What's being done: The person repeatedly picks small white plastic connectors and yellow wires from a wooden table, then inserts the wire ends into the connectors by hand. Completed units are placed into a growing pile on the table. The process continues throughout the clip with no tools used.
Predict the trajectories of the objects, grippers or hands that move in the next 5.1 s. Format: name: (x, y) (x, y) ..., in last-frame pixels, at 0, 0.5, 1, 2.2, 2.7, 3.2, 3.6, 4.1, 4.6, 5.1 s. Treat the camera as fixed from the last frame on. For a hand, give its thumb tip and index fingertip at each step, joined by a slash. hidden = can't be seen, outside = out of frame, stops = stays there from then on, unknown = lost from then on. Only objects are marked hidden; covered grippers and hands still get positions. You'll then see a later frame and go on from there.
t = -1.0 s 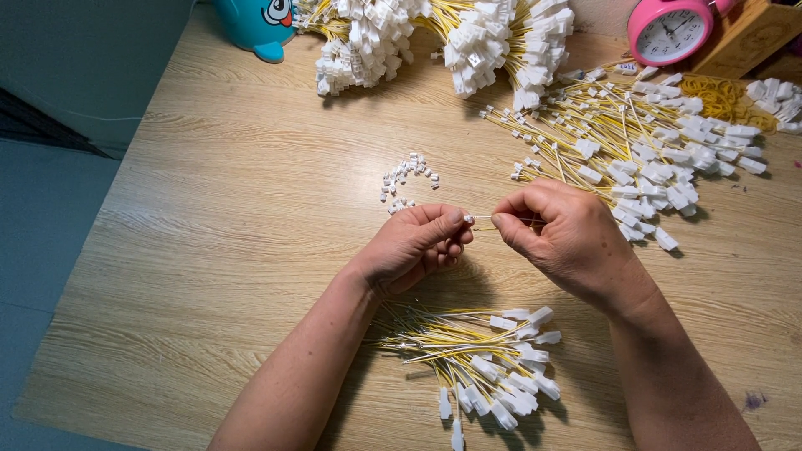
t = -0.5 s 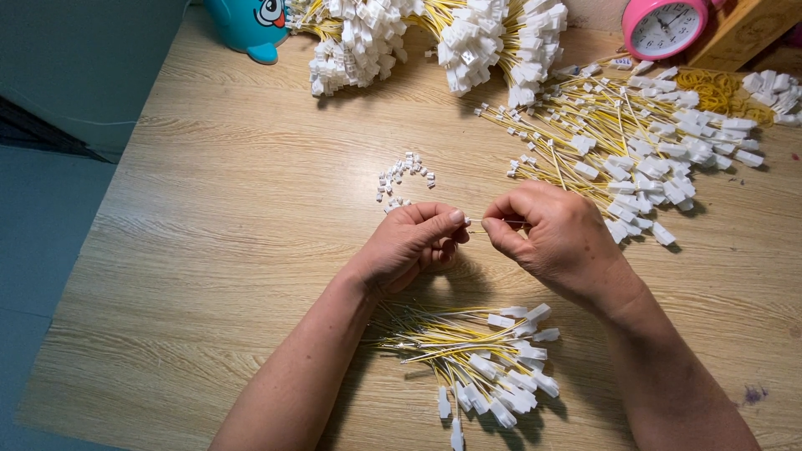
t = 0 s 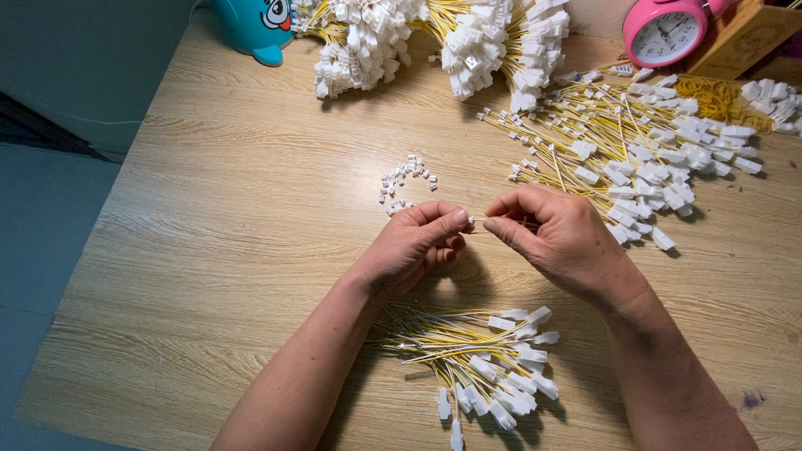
yellow and white wire with white plug: (504, 222) (501, 213) (505, 212) (502, 212) (500, 215) (555, 189) stops
small white plastic connector: (470, 220) (461, 212) (464, 213) (468, 214) (471, 215) (507, 190) (503, 183) stops
yellow and white wire with white plug: hidden hidden hidden hidden hidden hidden (471, 289) (496, 271) (468, 187) (476, 199)
left hand: (465, 213)/(468, 221) (455, 206)/(461, 218) (455, 205)/(464, 218) (461, 207)/(467, 222) (465, 211)/(470, 223) (445, 186)/(449, 175) (453, 188)/(458, 181) (455, 188)/(460, 182) (484, 201)/(486, 196) (460, 183)/(460, 193)
right hand: (490, 224)/(488, 222) (488, 224)/(489, 223) (497, 215)/(506, 216) (489, 211)/(494, 215) (481, 211)/(489, 214) (549, 187)/(554, 166) (506, 284)/(506, 276) (553, 285)/(545, 280) (511, 202)/(498, 206) (523, 213)/(507, 217)

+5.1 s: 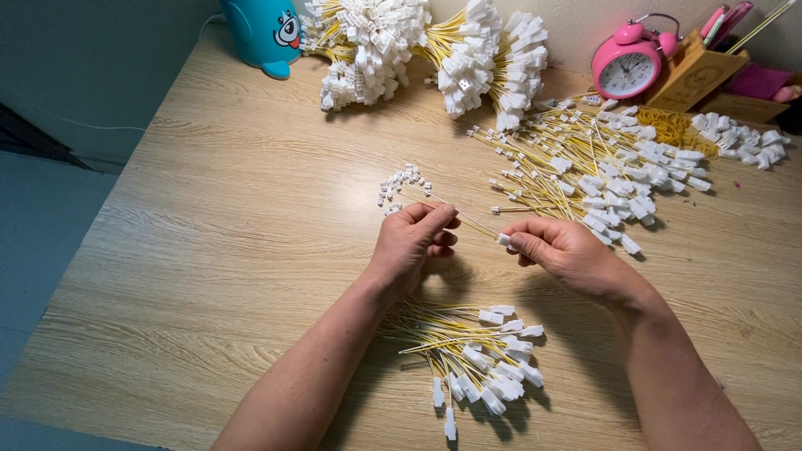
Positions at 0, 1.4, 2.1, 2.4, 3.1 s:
left hand: (454, 206)/(453, 215) (451, 215)/(456, 208) (421, 201)/(418, 191) (418, 198)/(413, 191) (424, 200)/(417, 186)
right hand: (512, 235)/(496, 239) (461, 222)/(458, 222) (466, 219)/(469, 223) stops

